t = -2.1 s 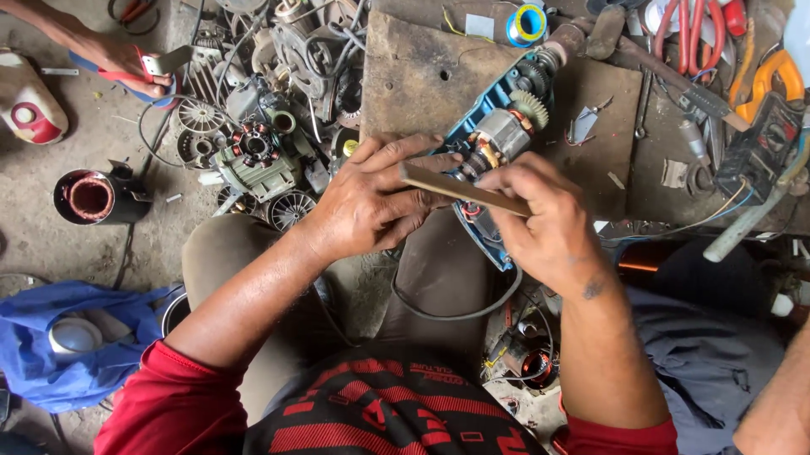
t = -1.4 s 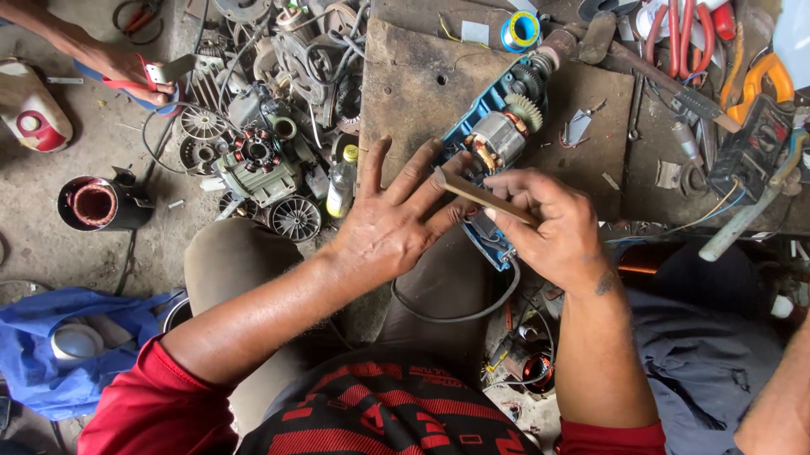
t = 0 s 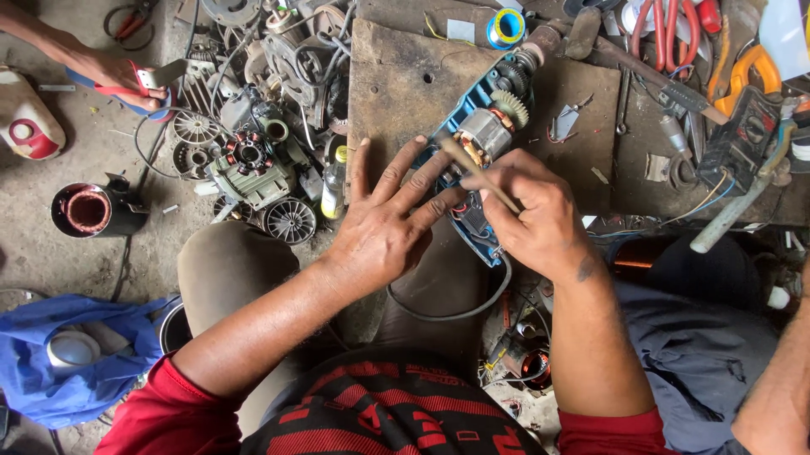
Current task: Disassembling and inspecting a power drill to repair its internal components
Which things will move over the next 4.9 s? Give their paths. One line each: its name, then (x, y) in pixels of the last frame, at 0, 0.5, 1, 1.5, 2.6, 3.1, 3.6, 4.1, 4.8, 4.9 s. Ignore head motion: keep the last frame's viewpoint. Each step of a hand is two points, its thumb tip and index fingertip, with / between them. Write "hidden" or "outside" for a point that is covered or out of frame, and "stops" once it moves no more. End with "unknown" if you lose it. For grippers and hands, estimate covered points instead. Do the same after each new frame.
flat wooden stick: (481, 174) (488, 169) (445, 180) (445, 168) (550, 249) (580, 229) (591, 260) (571, 246) (571, 271) (579, 244)
left hand: (431, 214)/(465, 189) (423, 213)/(456, 194) (433, 213)/(445, 203) (430, 206)/(443, 199) (419, 223)/(461, 204) (445, 203)/(449, 188) (446, 198)/(442, 187) (447, 198)/(441, 187) (440, 195)/(435, 175) (439, 194)/(439, 180)
right hand: (485, 190)/(465, 180) (476, 210)/(480, 190) (472, 203)/(462, 196) (467, 193)/(464, 189) (480, 210)/(476, 199) (504, 207)/(497, 198) (506, 222)/(500, 220) (492, 208)/(484, 208) (492, 227)/(482, 220) (497, 215)/(488, 209)

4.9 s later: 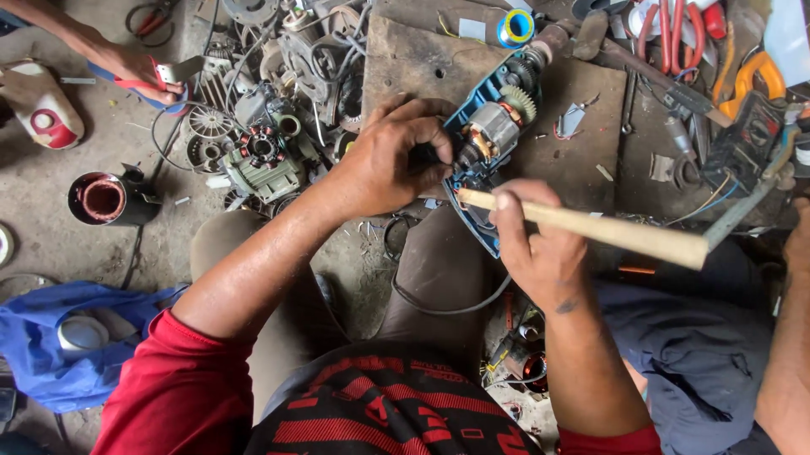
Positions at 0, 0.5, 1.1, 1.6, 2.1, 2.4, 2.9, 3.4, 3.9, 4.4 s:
flat wooden stick: (582, 224) (567, 146) (555, 250) (523, 257) (531, 265) (572, 239) (557, 229) (534, 233) (579, 234) (600, 222)
left hand: (448, 177)/(449, 163) (441, 180)/(443, 172) (444, 184)/(453, 171) (446, 184)/(450, 151) (445, 185)/(449, 163) (441, 179)/(448, 174) (428, 176)/(439, 121) (444, 188)/(438, 127) (451, 196)/(451, 160) (452, 197)/(455, 187)
right hand: (503, 197)/(495, 191) (509, 163)/(499, 162) (490, 205)/(481, 193) (471, 204)/(467, 195) (471, 205)/(461, 199) (507, 199)/(493, 190) (491, 189)/(480, 180) (471, 193)/(468, 184) (506, 200)/(493, 197) (522, 185)/(507, 185)

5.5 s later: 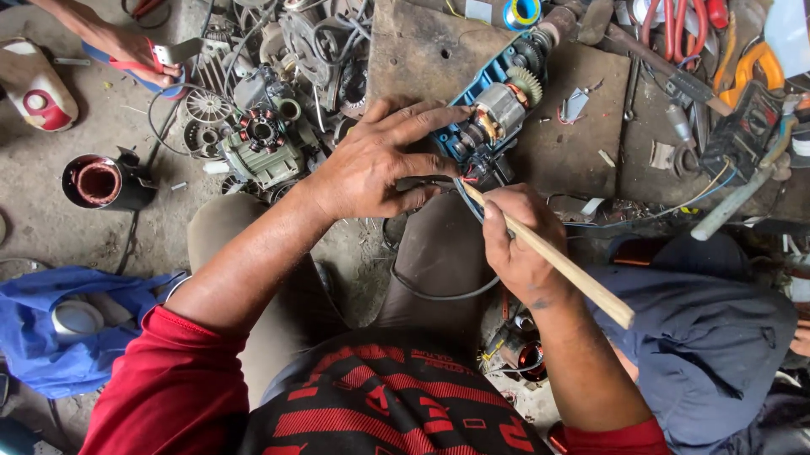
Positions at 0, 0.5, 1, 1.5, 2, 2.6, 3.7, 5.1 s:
opened blue power drill: (491, 123) (496, 129) (499, 121) (501, 125) (518, 120) (524, 124) (503, 105) (496, 107)
flat wooden stick: (547, 252) (554, 247) (579, 245) (720, 192) (636, 111) stops
left hand: (444, 187)/(461, 176) (453, 187)/(460, 176) (459, 187)/(467, 180) (447, 190)/(469, 169) (498, 193)/(500, 157) (503, 195)/(499, 157) (447, 104)/(447, 77) (438, 210)/(446, 204)
right hand: (493, 203)/(487, 199) (499, 213)/(490, 202) (515, 200)/(505, 186) (666, 172)/(646, 174) (647, 148)/(663, 128) (508, 173)/(507, 168) (455, 232)/(483, 203) (508, 229)/(500, 222)

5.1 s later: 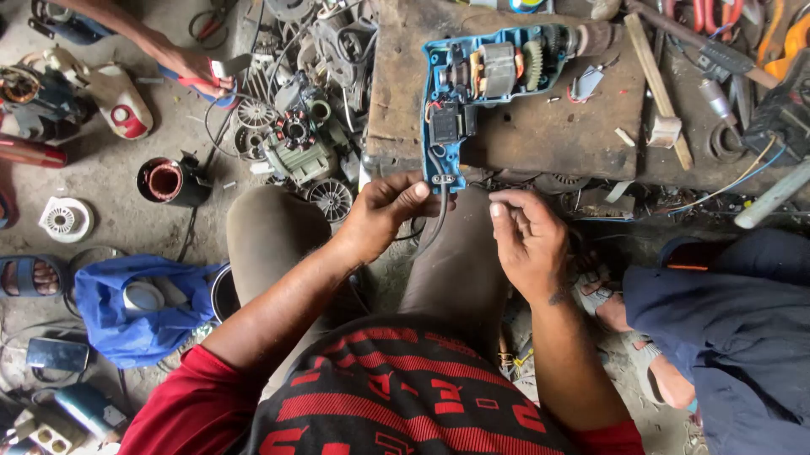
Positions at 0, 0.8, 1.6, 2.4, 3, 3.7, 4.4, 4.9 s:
opened blue power drill: (485, 82) (489, 66) (476, 75) (476, 81) (475, 75) (469, 59) (483, 67) (492, 76)
left hand: (431, 184)/(442, 181) (429, 163)/(446, 164) (422, 178)/(436, 179) (438, 156)/(445, 188) (432, 156)/(441, 186) (435, 147)/(439, 134) (442, 121)/(452, 139) (459, 112)/(458, 132)
right hand: (502, 204)/(495, 197) (452, 174)/(458, 123) (454, 164)/(439, 131) (458, 147)/(431, 141) (449, 134)/(435, 98) (451, 122)/(438, 81) (455, 132)/(442, 99) (494, 138)/(484, 108)

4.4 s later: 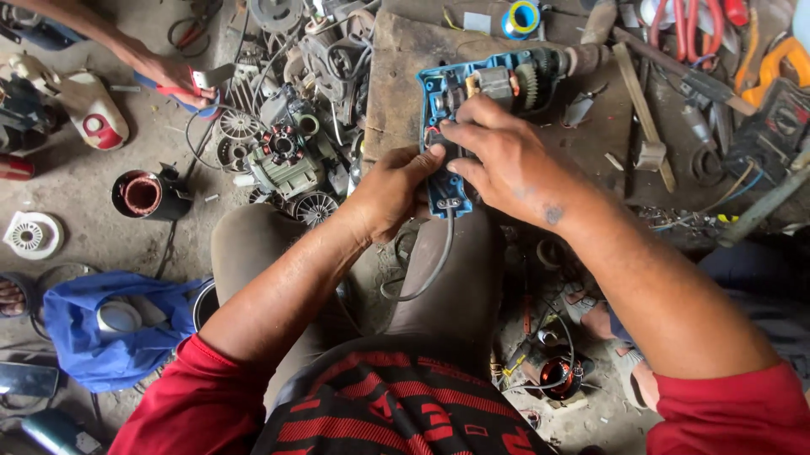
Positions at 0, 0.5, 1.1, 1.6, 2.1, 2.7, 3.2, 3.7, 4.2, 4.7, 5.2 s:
left hand: (441, 149)/(449, 165) (458, 144)/(455, 161) (460, 142)/(452, 167) (455, 141)/(442, 166) (457, 142)/(444, 167) (450, 137)/(441, 164) (452, 139)/(441, 167) (445, 141)/(437, 170) (445, 138)/(433, 172) (447, 142)/(438, 169) (453, 157)/(431, 183)
right hand: (454, 163)/(442, 131) (493, 168)/(483, 140) (483, 166)/(476, 140) (494, 155)/(487, 135) (497, 141)/(488, 126) (517, 137)/(518, 115) (508, 141)/(493, 124) (454, 117)/(430, 119) (449, 120)/(426, 122) (454, 121)/(427, 118) (473, 191)/(457, 183)

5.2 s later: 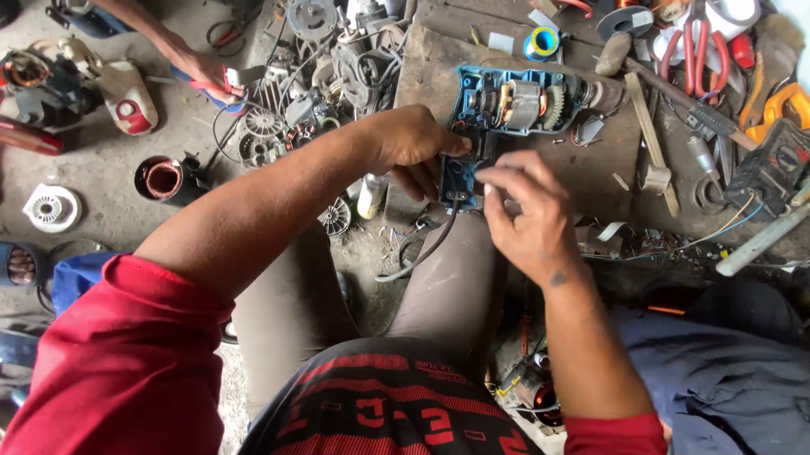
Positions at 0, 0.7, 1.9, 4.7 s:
opened blue power drill: (508, 112) (486, 117) (490, 100) (511, 147)
left hand: (474, 153)/(449, 179) (453, 143)/(424, 162) (472, 77)/(451, 118) (466, 173)/(451, 180)
right hand: (490, 186)/(476, 176) (458, 220)/(465, 203) (481, 163)/(478, 160) (480, 90)/(495, 65)

